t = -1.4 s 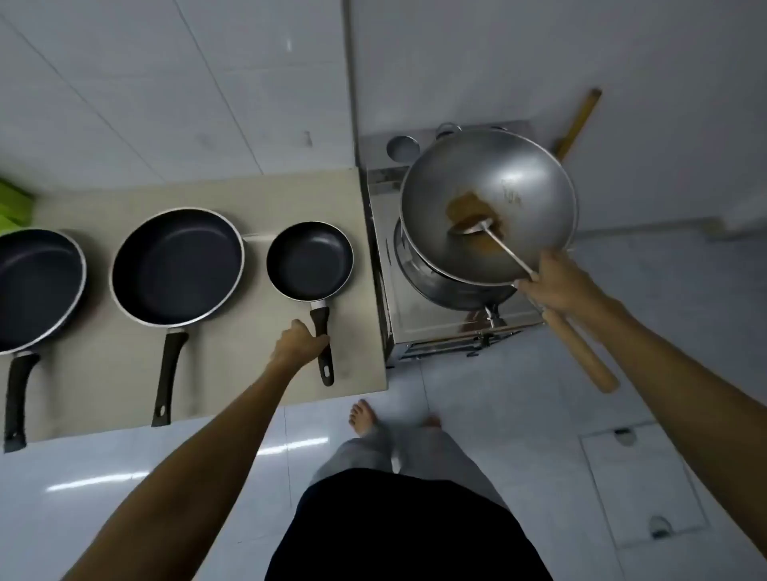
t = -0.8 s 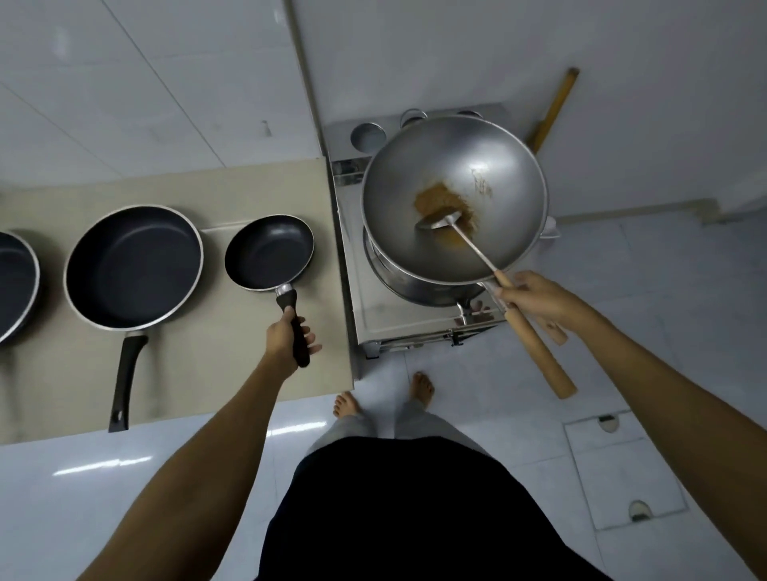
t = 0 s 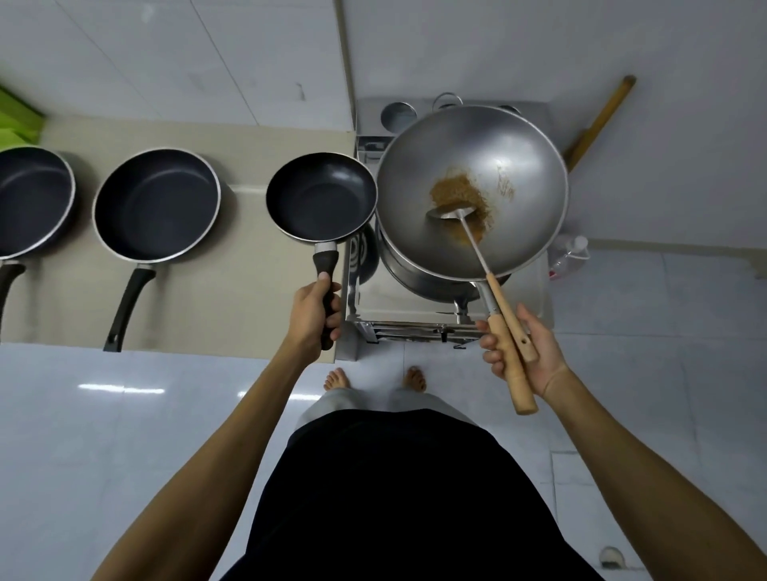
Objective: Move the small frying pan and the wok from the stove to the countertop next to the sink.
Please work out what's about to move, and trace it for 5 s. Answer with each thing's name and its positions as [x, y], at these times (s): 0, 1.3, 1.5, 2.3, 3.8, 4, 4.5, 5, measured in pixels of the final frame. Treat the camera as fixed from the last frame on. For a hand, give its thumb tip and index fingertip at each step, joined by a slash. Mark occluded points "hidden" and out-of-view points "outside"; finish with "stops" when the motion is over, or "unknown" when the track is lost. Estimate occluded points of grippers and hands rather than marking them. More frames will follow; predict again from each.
small black frying pan: [321, 198] [218, 282] [125, 330] outside outside outside outside outside
steel wok with wooden handle: [471, 193] [434, 215] [362, 233] outside outside outside outside outside
metal spatula with wooden handle: [487, 271] [436, 299] [371, 321] outside outside outside outside outside
left hand: [325, 274]/[338, 291] [236, 364]/[256, 368] [150, 423]/[175, 423] outside outside outside outside outside
right hand: [514, 303]/[472, 328] [437, 338]/[422, 363] [374, 368]/[356, 397] [0, 352]/[9, 379] outside outside outside outside

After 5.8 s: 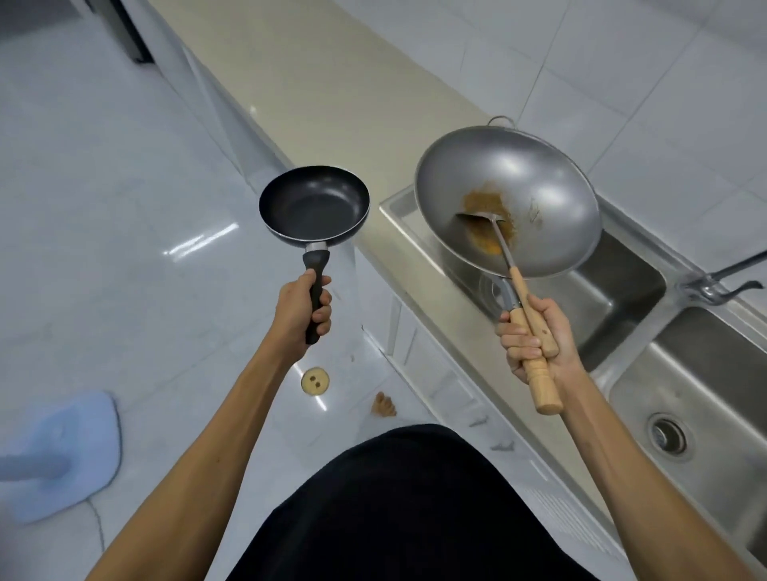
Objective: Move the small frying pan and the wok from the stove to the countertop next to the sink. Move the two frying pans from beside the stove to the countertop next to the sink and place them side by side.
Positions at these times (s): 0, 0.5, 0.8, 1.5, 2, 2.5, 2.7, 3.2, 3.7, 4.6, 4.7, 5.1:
small black frying pan: [314, 205] [365, 131] [396, 112] [401, 94] [405, 92] [414, 100] [415, 102] [412, 109] [418, 116] [416, 111] stops
steel wok with wooden handle: [508, 204] [538, 179] [542, 190] [503, 177] [501, 177] [501, 179] [504, 178] [512, 182] [515, 192] stops
metal spatula with wooden handle: [513, 268] [517, 200] [497, 186] [423, 133] [422, 128] [426, 126] [430, 125] [435, 142] [436, 169] stops
left hand: [312, 277]/[329, 285] [349, 175]/[362, 186] [366, 145]/[375, 156] [351, 100]/[355, 113] [355, 93]/[356, 106] [368, 100]/[368, 111] [373, 102]/[373, 112] [372, 109]/[373, 120] [374, 130]/[372, 139] [383, 116]/[385, 121] [393, 113]/[399, 113] [444, 140]/[461, 133]
right hand: [523, 300]/[509, 320] [524, 242]/[507, 254] [505, 232]/[485, 242] [433, 183]/[411, 187] [433, 179]/[410, 180] [433, 183]/[409, 180] [435, 180]/[414, 182] [433, 189]/[415, 195] [408, 218]/[408, 228] [413, 214]/[422, 230] [412, 211]/[426, 234] [466, 220]/[482, 256]

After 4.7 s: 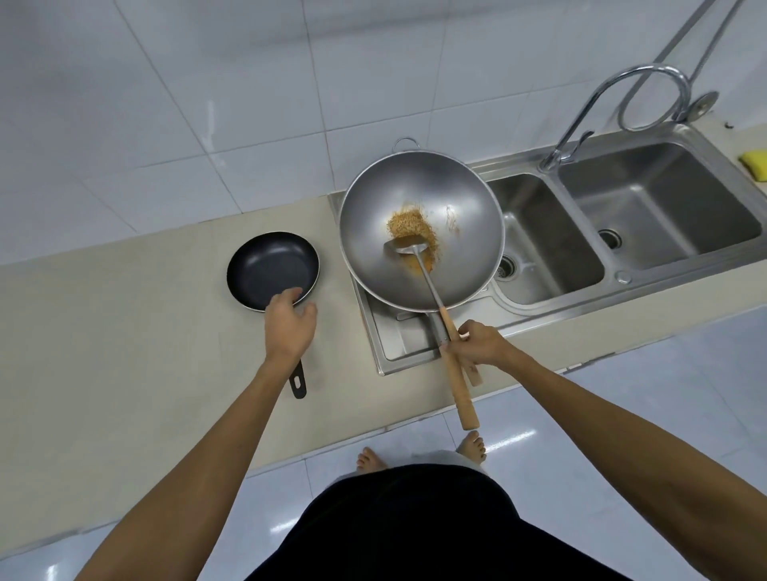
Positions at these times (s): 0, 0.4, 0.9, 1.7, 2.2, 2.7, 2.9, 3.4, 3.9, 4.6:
left hand: [308, 303]/[301, 294] [417, 272]/[399, 249] [618, 273]/[597, 236] outside outside outside outside outside outside outside
right hand: [443, 342]/[461, 338] [518, 299]/[537, 302] [758, 318]/outside outside outside outside outside outside outside outside

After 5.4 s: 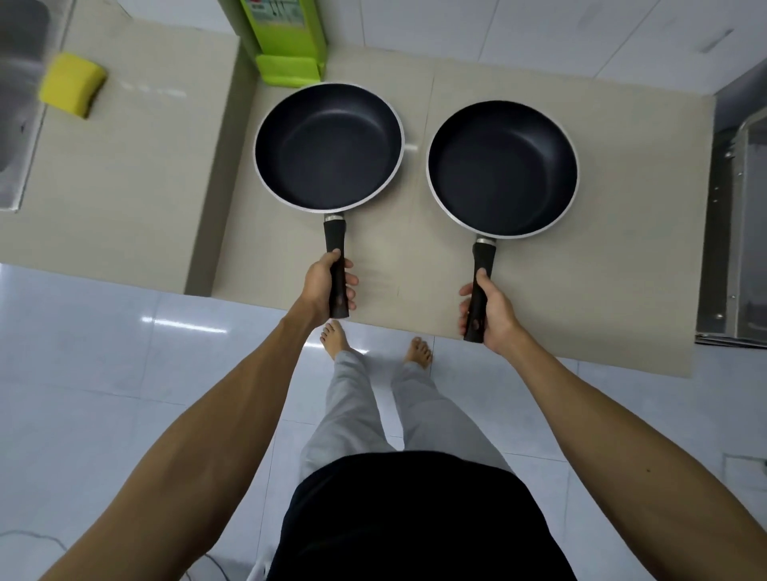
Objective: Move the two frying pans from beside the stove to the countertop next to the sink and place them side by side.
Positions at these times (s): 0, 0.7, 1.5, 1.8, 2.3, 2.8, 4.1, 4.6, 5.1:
large black frying pan with silver rim: [328, 147] [292, 113] outside outside outside outside outside outside outside
large black frying pan with silver rim: [502, 169] [518, 103] [186, 113] [36, 145] outside outside outside outside outside
left hand: [338, 255]/[351, 272] [305, 257]/[318, 274] outside outside outside outside outside outside outside
right hand: [479, 270]/[463, 298] [511, 234]/[504, 268] [202, 264]/[215, 300] [57, 288]/[85, 321] outside outside outside outside outside

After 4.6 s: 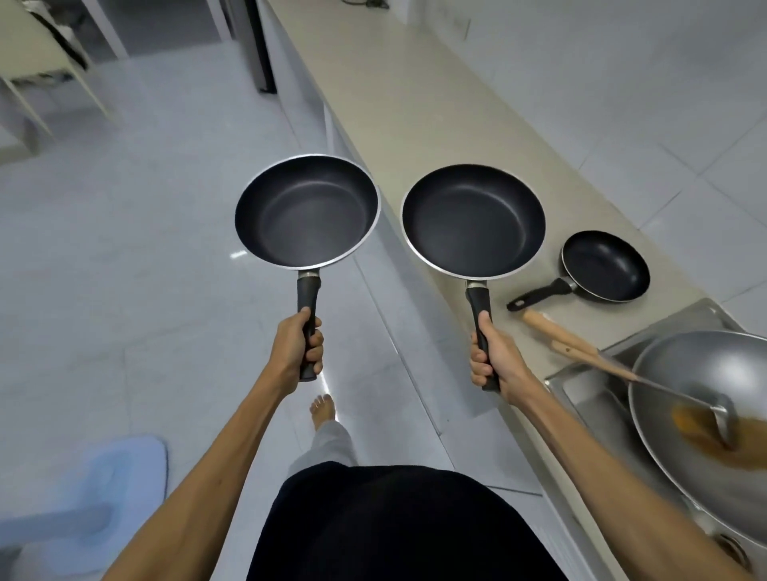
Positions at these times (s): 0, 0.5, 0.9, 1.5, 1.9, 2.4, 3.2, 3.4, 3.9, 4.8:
large black frying pan with silver rim: [307, 211] [331, 109] [410, 89] [452, 71] [459, 63] [468, 66] [478, 72] [480, 75] [482, 80] [483, 97]
large black frying pan with silver rim: [473, 222] [462, 165] [500, 157] [511, 141] [510, 136] [515, 138] [524, 154] stops
left hand: [307, 310]/[317, 326] [299, 183]/[299, 195] [366, 143]/[361, 151] [400, 107]/[393, 111] [406, 91]/[398, 95] [416, 94]/[408, 98] [425, 98]/[417, 103] [427, 101]/[419, 105] [429, 105]/[421, 109] [425, 126]/[415, 132]
right hand: [480, 309]/[474, 339] [438, 235]/[424, 258] [464, 213]/[446, 231] [464, 186]/[443, 197] [461, 174]/[439, 181] [467, 174]/[446, 181] [446, 185]/[443, 194] stops

